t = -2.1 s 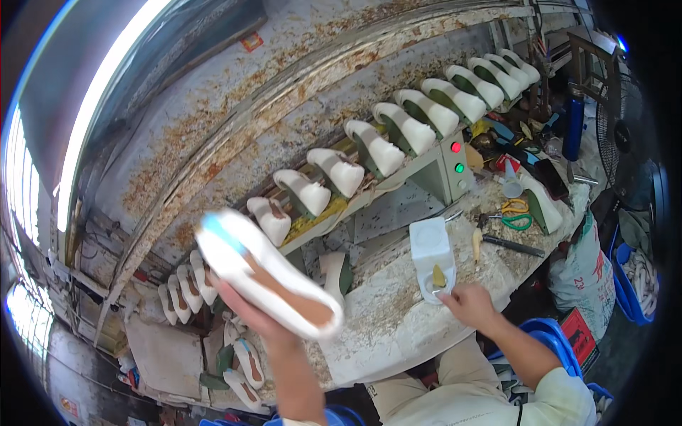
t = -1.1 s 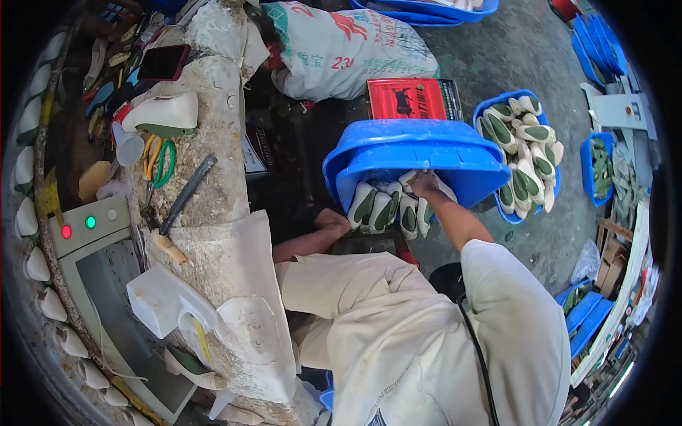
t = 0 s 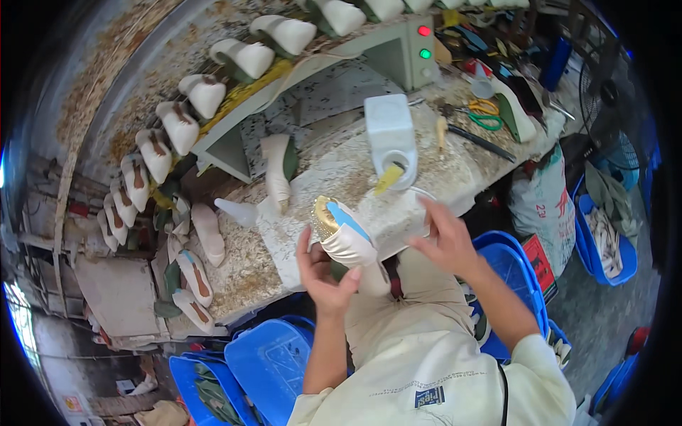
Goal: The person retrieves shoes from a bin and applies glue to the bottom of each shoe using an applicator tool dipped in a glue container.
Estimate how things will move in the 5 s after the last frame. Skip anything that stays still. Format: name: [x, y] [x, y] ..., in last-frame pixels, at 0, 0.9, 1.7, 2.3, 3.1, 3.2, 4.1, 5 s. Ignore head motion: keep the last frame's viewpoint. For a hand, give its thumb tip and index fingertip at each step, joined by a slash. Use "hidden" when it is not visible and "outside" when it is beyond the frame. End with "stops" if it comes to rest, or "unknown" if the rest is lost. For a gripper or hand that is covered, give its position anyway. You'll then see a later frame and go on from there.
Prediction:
white shoe with gold toe and wide blue sole patch: [350, 243] [287, 203] [294, 196] [294, 198] [296, 197] [302, 194] [296, 219] [321, 214]
yellow glue brush: [389, 178] [420, 158] [417, 145] [403, 151] [398, 156] [365, 174] [369, 209] [373, 188]
left hand: [359, 268]/[308, 229] [312, 205]/[274, 188] [318, 199]/[281, 183] [319, 202]/[284, 184] [325, 203]/[292, 176] [329, 202]/[296, 171] [320, 249]/[320, 215] [339, 233]/[337, 216]
right hand: [413, 238]/[422, 200] [401, 145]/[401, 162] [403, 120]/[403, 134] [385, 138]/[388, 141] [377, 140]/[381, 148] [333, 149]/[334, 159] [308, 201]/[305, 203] [318, 178]/[318, 179]

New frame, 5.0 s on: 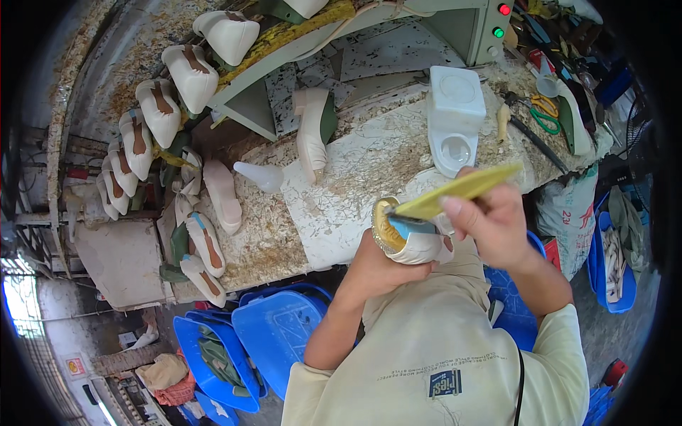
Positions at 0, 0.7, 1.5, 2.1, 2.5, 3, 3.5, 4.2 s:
white shoe with gold toe and wide blue sole patch: [410, 234] [413, 217] [394, 195] [405, 211] [419, 224] [368, 176] [356, 181] [385, 226]
yellow glue brush: [453, 193] [496, 207] [446, 262] [468, 182] [464, 153] [439, 286] [489, 153] [479, 143]
left hand: [433, 266]/[431, 240] [439, 259]/[435, 210] [358, 175]/[395, 169] [371, 189]/[406, 185] [379, 202]/[413, 194] [326, 170]/[356, 142] [308, 199]/[328, 152] [420, 237]/[370, 200]
right hand: [445, 208]/[439, 204] [470, 240]/[471, 231] [435, 270]/[436, 260] [461, 194]/[454, 186] [459, 173]/[453, 164] [445, 273]/[441, 256] [478, 168]/[474, 161] [473, 148]/[471, 150]

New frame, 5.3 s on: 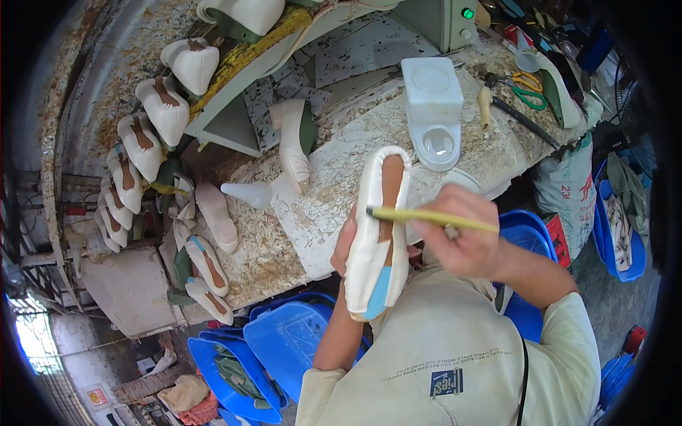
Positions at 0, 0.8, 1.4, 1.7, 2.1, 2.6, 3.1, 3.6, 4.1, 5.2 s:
white shoe with gold toe and wide blue sole patch: [379, 234] [366, 239] [370, 226] [373, 212] [365, 219] [378, 244] [379, 238] [384, 229] [383, 228] [381, 235]
yellow glue brush: [429, 217] [451, 141] [438, 154] [423, 200] [435, 248] [448, 260] [440, 220] [445, 219] [441, 236] [447, 196]
left hand: [335, 227]/[373, 198] [409, 260]/[360, 220] [407, 233]/[353, 201] [376, 215]/[345, 182] [401, 225]/[345, 186] [404, 265]/[399, 227] [406, 253]/[373, 198] [401, 239]/[368, 191] [391, 228]/[363, 190] [354, 221]/[363, 188]
right hand: [419, 224]/[421, 219] [456, 140]/[452, 135] [445, 150]/[457, 162] [409, 218]/[405, 214] [395, 275]/[395, 268] [395, 292]/[392, 287] [407, 270]/[394, 265] [422, 257]/[413, 255] [415, 273]/[412, 265] [419, 260]/[414, 249]

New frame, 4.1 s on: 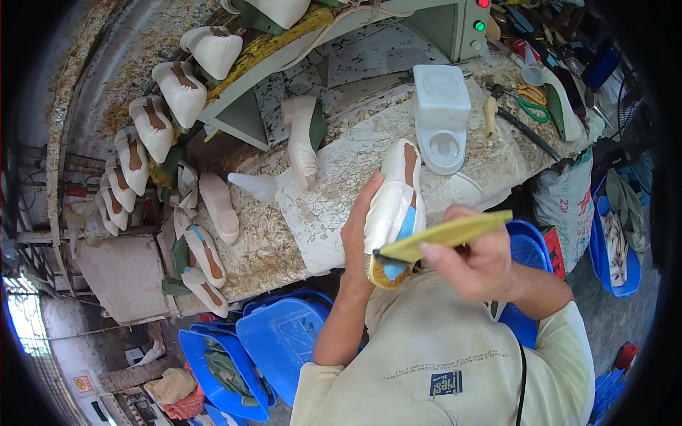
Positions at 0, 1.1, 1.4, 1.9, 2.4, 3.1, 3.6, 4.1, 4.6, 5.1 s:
white shoe with gold toe and wide blue sole patch: [395, 213] [395, 216] [387, 216] [398, 217] [405, 223] [403, 232] [209, 219] hidden hidden hidden
yellow glue brush: [442, 236] [450, 198] [461, 234] [447, 289] [474, 195] [469, 212] [459, 145] [463, 134] stops
left hand: [403, 214]/[378, 175] [372, 200]/[380, 173] [422, 236]/[379, 184] [419, 246]/[412, 212] [431, 254]/[420, 218] [429, 271]/[424, 232] [146, 264]/[173, 187] unknown
right hand: [430, 249]/[428, 241] [434, 237]/[431, 225] [431, 259]/[430, 250] [427, 272]/[421, 260] [446, 220]/[448, 211] [442, 224]/[440, 216] [558, 181]/[559, 183] unknown

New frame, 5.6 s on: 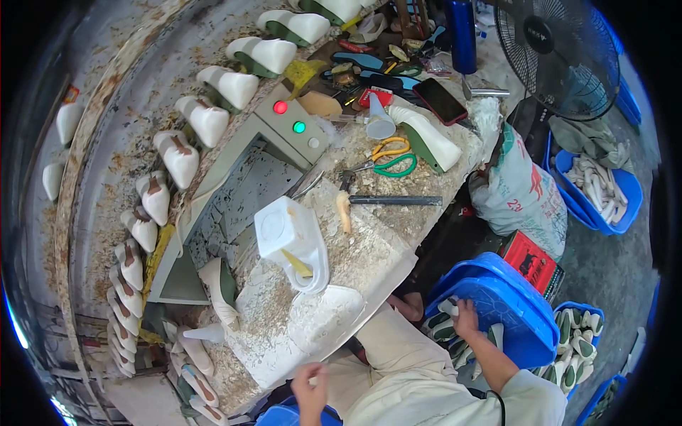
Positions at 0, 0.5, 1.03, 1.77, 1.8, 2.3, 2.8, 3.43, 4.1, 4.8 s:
white shoe with gold toe and narrow blue sole strip: [452, 310] [232, 383] [198, 368] [213, 360] [212, 360] [210, 363] [223, 374] [217, 383] stops
yellow glue brush: [297, 263] [297, 263] [310, 302] [305, 272] [304, 269] [307, 262] [284, 297] [279, 369] [286, 355] [293, 401]
left hand: [324, 373]/[321, 369] [235, 398]/[232, 369] [210, 376]/[190, 353] [228, 363]/[204, 350] [228, 363]/[204, 350] [227, 367]/[201, 349] [237, 387]/[221, 359] [233, 402]/[225, 385] stops
right hand: [453, 319]/[456, 304] [278, 398]/[274, 371] [243, 333]/[246, 332] [242, 311]/[245, 309] [243, 308]/[246, 305] [245, 302]/[250, 300] [216, 334]/[222, 338] [198, 397]/[193, 392] [203, 393]/[205, 391] [209, 403]/[198, 397]

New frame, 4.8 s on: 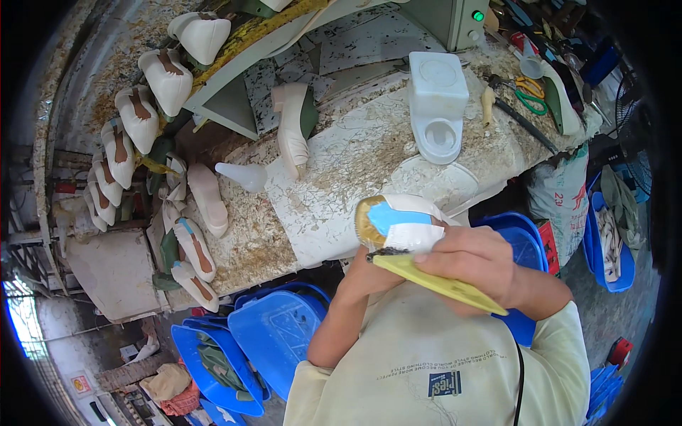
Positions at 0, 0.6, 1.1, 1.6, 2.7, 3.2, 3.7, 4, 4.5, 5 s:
white shoe with gold toe and narrow blue sole strip: [401, 225] [415, 212] [393, 204] [380, 207] [386, 214] [362, 195] [316, 175] [326, 183] [363, 209] [376, 212]
yellow glue brush: [437, 281] [439, 272] [465, 130] [435, 155] [435, 157] [402, 278] [402, 261] [455, 136] [465, 128] [442, 149]
left hand: [434, 266]/[433, 223] [432, 248]/[421, 193] [356, 196]/[388, 184] [345, 191]/[381, 182] [351, 192]/[388, 187] [321, 178]/[362, 162] [275, 189]/[294, 146] [276, 205]/[294, 159] [398, 222]/[341, 186] [399, 223]/[354, 196]
right hand: [435, 260]/[433, 243] [452, 263]/[451, 246] [461, 137]/[458, 133] [436, 162]/[432, 167] [433, 180]/[426, 169] [406, 274]/[400, 269] [412, 273]/[405, 256] [446, 158]/[441, 152] [460, 134]/[456, 131] [445, 154]/[443, 161]

